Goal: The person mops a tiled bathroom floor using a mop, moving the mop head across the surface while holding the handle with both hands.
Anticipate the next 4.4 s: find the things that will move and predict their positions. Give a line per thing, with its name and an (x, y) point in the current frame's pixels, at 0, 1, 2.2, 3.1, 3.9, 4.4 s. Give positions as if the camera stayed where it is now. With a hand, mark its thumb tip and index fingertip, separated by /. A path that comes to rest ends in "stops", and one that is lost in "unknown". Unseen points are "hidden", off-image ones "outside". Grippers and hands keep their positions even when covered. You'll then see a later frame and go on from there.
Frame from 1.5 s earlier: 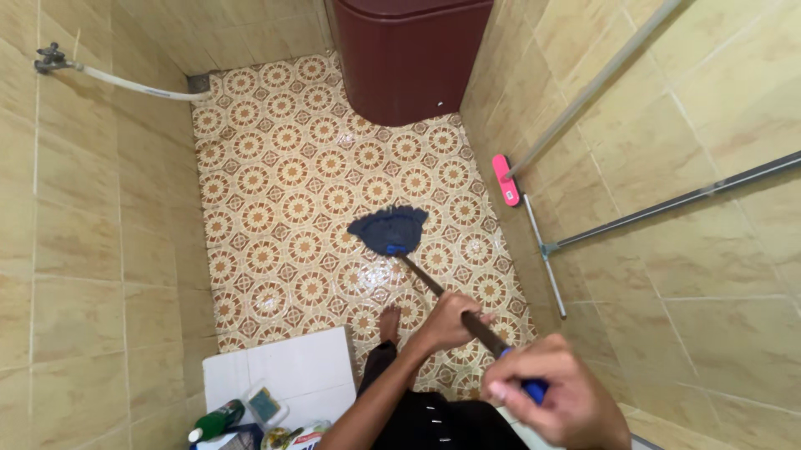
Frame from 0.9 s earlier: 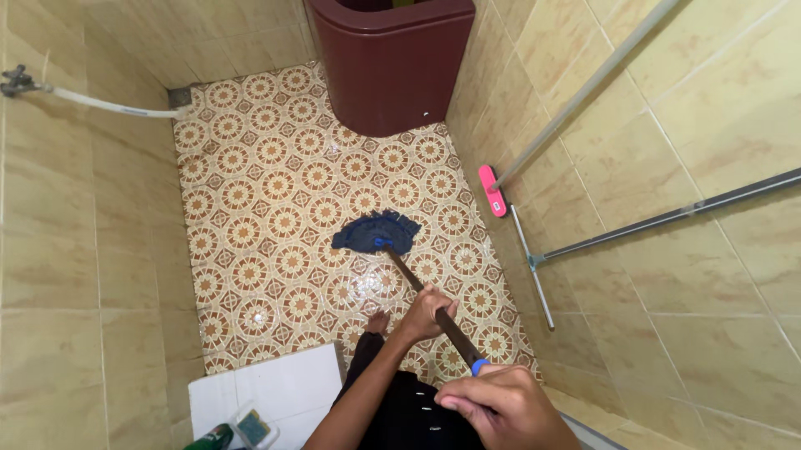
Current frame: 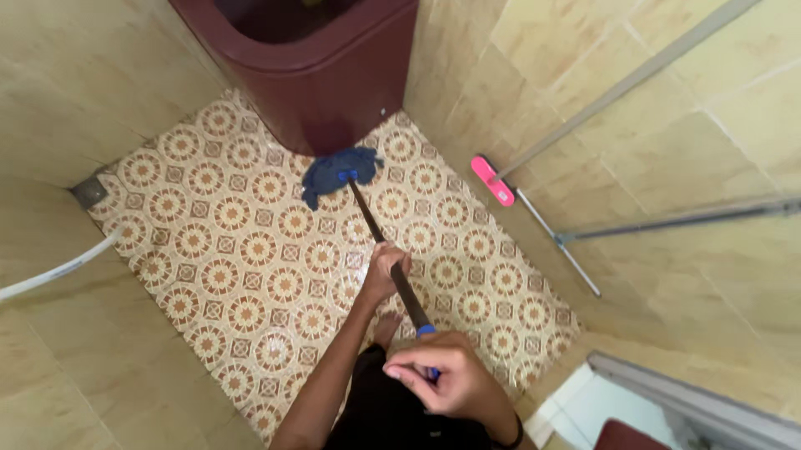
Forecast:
blue string mop with dark handle: (350, 181) (318, 271) (230, 262) (254, 155) (51, 340) (124, 171)
left hand: (409, 257)/(398, 270) (396, 365)/(374, 363) (306, 322)/(291, 328) (276, 246)/(286, 238) (125, 422)/(101, 417) (142, 294)/(146, 269)
right hand: (393, 373)/(393, 369) outside outside (168, 272)/(162, 298) outside outside

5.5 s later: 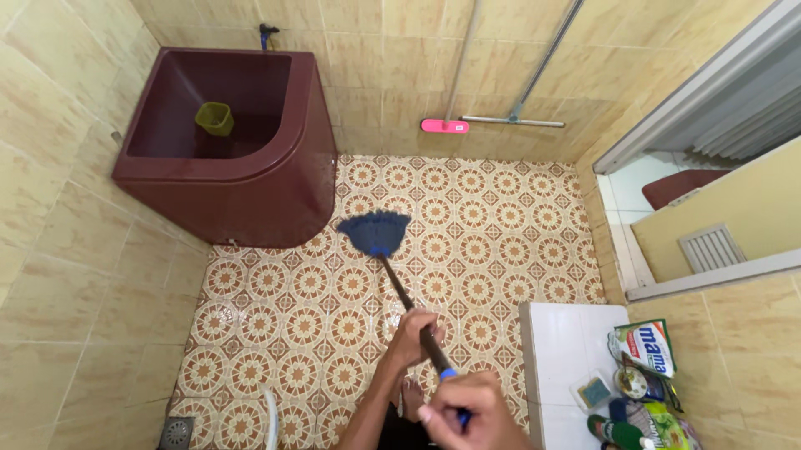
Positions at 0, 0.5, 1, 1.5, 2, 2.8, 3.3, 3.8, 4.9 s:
blue string mop with dark handle: (382, 257) (379, 234) (324, 154) (325, 160) (314, 219) (327, 185) (315, 94) (263, 119) (275, 142)
left hand: (443, 327)/(427, 337) (415, 314)/(408, 321) (355, 237)/(353, 219) (344, 270)/(351, 246) (350, 309)/(329, 315) (351, 271)/(339, 272) (311, 192)/(304, 191) (289, 229)/(280, 222) (269, 229)/(260, 228)
right hand: (426, 410)/(446, 429) (363, 393)/(382, 401) (294, 243)/(303, 258) (307, 272)/(314, 288) (262, 340)/(273, 369) (274, 280)/(271, 289) (208, 197)/(205, 201) (189, 220)/(175, 237) (128, 208)/(116, 227)

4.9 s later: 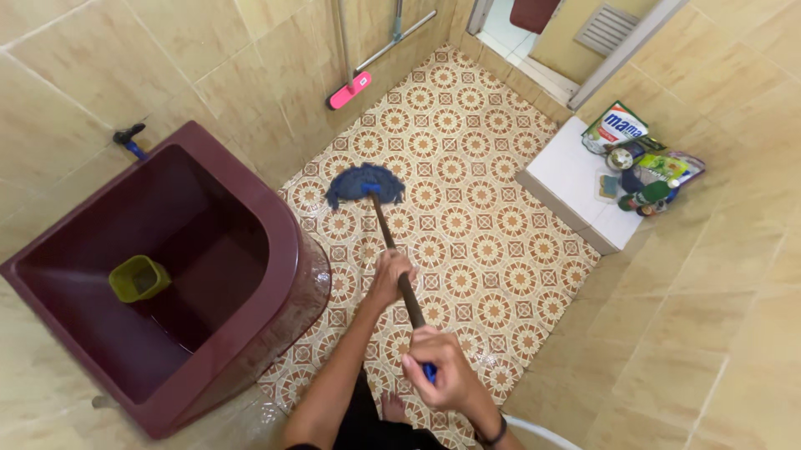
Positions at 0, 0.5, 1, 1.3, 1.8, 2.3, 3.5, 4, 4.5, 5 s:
blue string mop with dark handle: (374, 195) (326, 142) (319, 198) (315, 283) (299, 307) (337, 161) outside outside outside outside
left hand: (412, 272)/(407, 279) (360, 249)/(348, 209) (390, 307)/(383, 298) (390, 359)/(368, 370) (361, 361)/(343, 373) (364, 259)/(359, 256) (393, 62)/(380, 72) outside (427, 31)/(435, 7) (418, 54)/(398, 54)
right hand: (404, 358)/(419, 380) (322, 259)/(317, 266) (367, 373)/(375, 394) outside outside (284, 318)/(290, 319) (323, 43)/(326, 50) outside outside outside

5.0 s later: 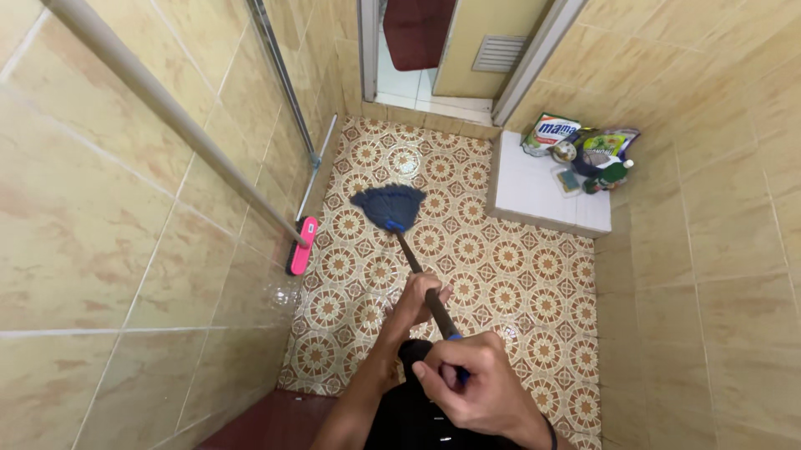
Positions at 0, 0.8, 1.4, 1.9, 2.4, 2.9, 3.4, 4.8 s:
blue string mop with dark handle: (398, 231) (459, 124) (491, 156) (560, 303) (588, 309) (556, 178) (568, 185) (575, 323)
left hand: (448, 292)/(429, 301) (479, 223)/(476, 211) (523, 249)/(523, 236) (603, 349)/(590, 363) (614, 342)/(597, 360) (552, 269)/(545, 256) (560, 283)/(559, 273) (594, 417)/(588, 417)
right hand: (419, 365)/(438, 388) (479, 240)/(490, 258) (563, 283)/(580, 304) outside outside (564, 317)/(574, 332) (590, 328)/(603, 350) outside

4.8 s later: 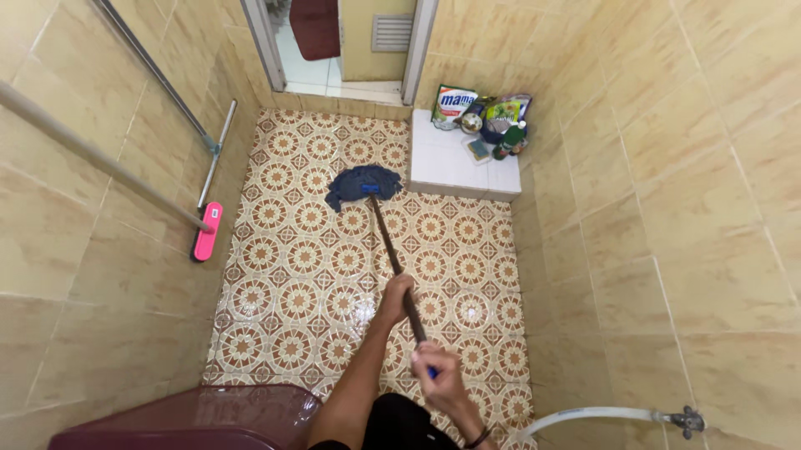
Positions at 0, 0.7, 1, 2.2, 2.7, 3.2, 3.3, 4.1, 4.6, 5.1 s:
blue string mop with dark handle: (372, 195) (457, 367) (457, 362) (396, 130) (405, 92) (351, 16) outside (353, 51) (337, 32) (267, 29)
left hand: (419, 296)/(412, 296) (508, 405)/(497, 413) (504, 406)/(494, 425) (462, 212)/(457, 209) (465, 151)/(462, 158) (412, 95)/(409, 95) (398, 86)/(395, 88) (439, 67)/(445, 73) (410, 56)/(414, 69) (355, 70)/(356, 76)
right hand: (412, 357)/(417, 379) outside outside (487, 228)/(495, 237) (508, 129)/(519, 134) (435, 67)/(444, 66) (415, 68)/(431, 68) (488, 0)/outside outside (371, 2)/(376, 8)

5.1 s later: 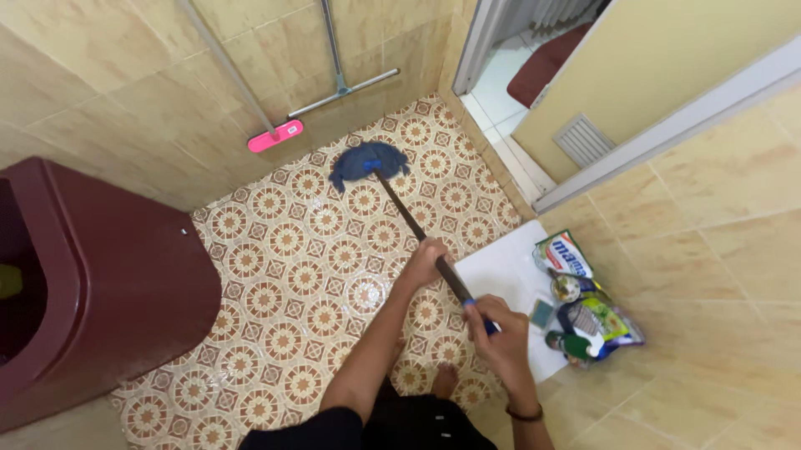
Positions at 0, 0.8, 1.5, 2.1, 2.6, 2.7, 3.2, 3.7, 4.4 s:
blue string mop with dark handle: (376, 170) (322, 290) (274, 431) (258, 389) (261, 373) (254, 370) (252, 359) (312, 221) (273, 253)
left hand: (446, 255)/(440, 262) (414, 357)/(407, 369) outside outside outside/(324, 439) (338, 443)/(327, 437) (334, 428)/(317, 435) (341, 339)/(334, 342) (316, 352)/(299, 350)
right hand: (468, 305)/(468, 316) outside outside outside outside outside outside (281, 435)/(281, 448) (237, 438)/outside

